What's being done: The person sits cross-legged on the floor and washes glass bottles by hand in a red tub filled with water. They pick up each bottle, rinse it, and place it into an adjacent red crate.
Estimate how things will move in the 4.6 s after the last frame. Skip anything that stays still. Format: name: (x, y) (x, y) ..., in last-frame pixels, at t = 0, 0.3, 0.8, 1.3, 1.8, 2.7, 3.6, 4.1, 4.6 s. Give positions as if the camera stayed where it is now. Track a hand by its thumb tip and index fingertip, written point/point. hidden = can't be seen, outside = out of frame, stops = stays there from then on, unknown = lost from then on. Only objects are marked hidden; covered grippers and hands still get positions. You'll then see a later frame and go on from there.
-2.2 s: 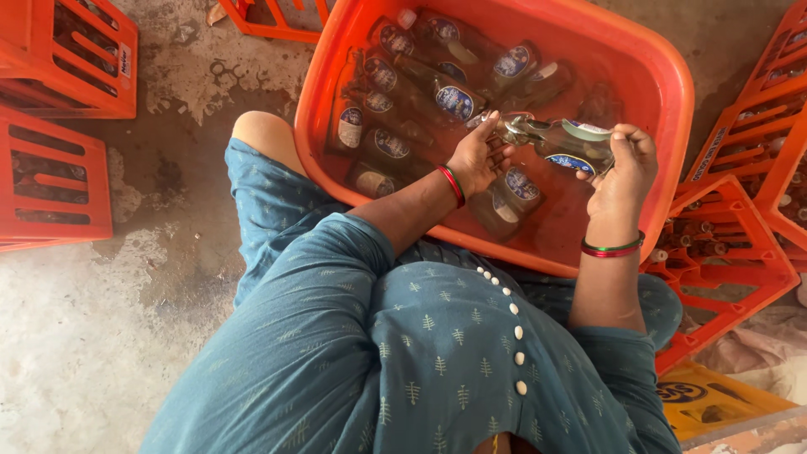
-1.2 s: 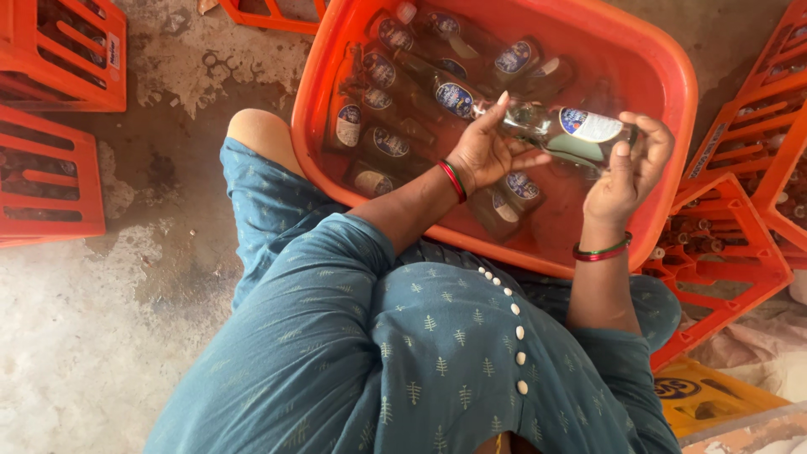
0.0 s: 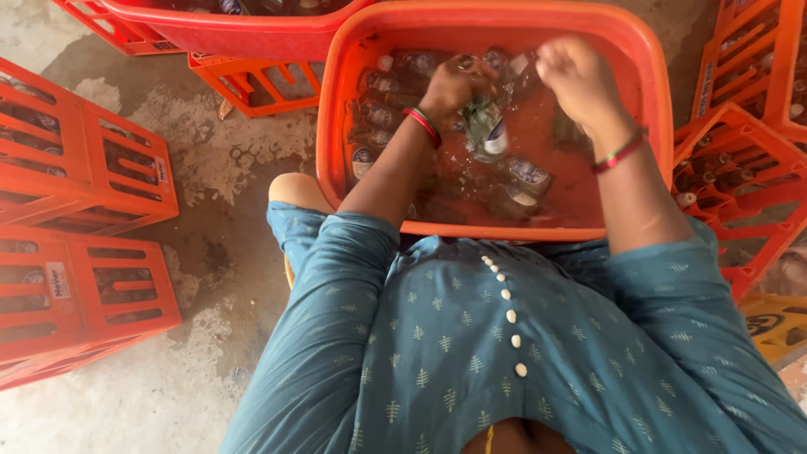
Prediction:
glass soda bottle with blue label: (482, 121) (511, 129) (524, 129) (534, 121) (552, 107) (601, 156) (802, 214) (755, 219) hidden
glass soda bottle with blue label: (436, 111) (436, 111) (436, 111) (436, 111) (436, 111) (436, 111) (436, 111) (430, 125) (438, 143)
left hand: (491, 82)/(490, 68) (465, 82)/(477, 94) (468, 104)/(484, 125) (470, 107)/(491, 130) (512, 136)/(502, 87) (556, 168)/(589, 112) (466, 172)/(471, 141) (442, 151)/(451, 128) (440, 148)/(450, 132)
right hand: (537, 66)/(538, 62) (539, 138)/(537, 119) (550, 122)/(554, 111) (547, 108)/(559, 98) (596, 114)/(560, 135) (599, 153)/(602, 128) outside (774, 192)/(791, 192) (729, 155)/(724, 148)

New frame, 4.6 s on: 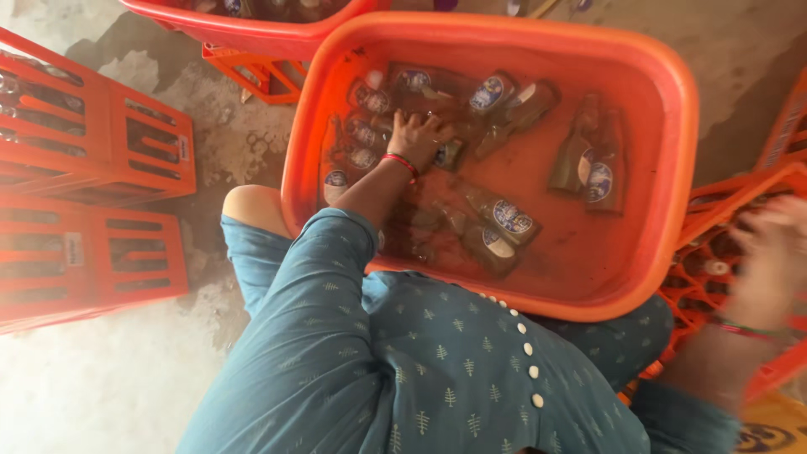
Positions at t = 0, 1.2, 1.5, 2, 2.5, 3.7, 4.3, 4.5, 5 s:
glass soda bottle with blue label: (429, 144) (529, 166) (541, 169) (544, 159) (525, 161) (496, 175) (520, 156) (513, 155) (517, 150)
left hand: (435, 148)/(448, 133) (484, 134)/(478, 111) (479, 121)/(480, 110) (490, 125)/(490, 125) (467, 120)/(461, 122) (448, 124)/(448, 125) (456, 114)/(460, 116) (458, 111)/(451, 118) (448, 111)/(460, 125)
right hand: (763, 202)/(762, 191) (584, 158)/(557, 160) (590, 150)/(568, 158) (599, 156)/(583, 164) (579, 155)/(561, 159) (554, 156)/(548, 160) (592, 138)/(582, 141) (578, 143)/(579, 144) (584, 137)/(582, 132)

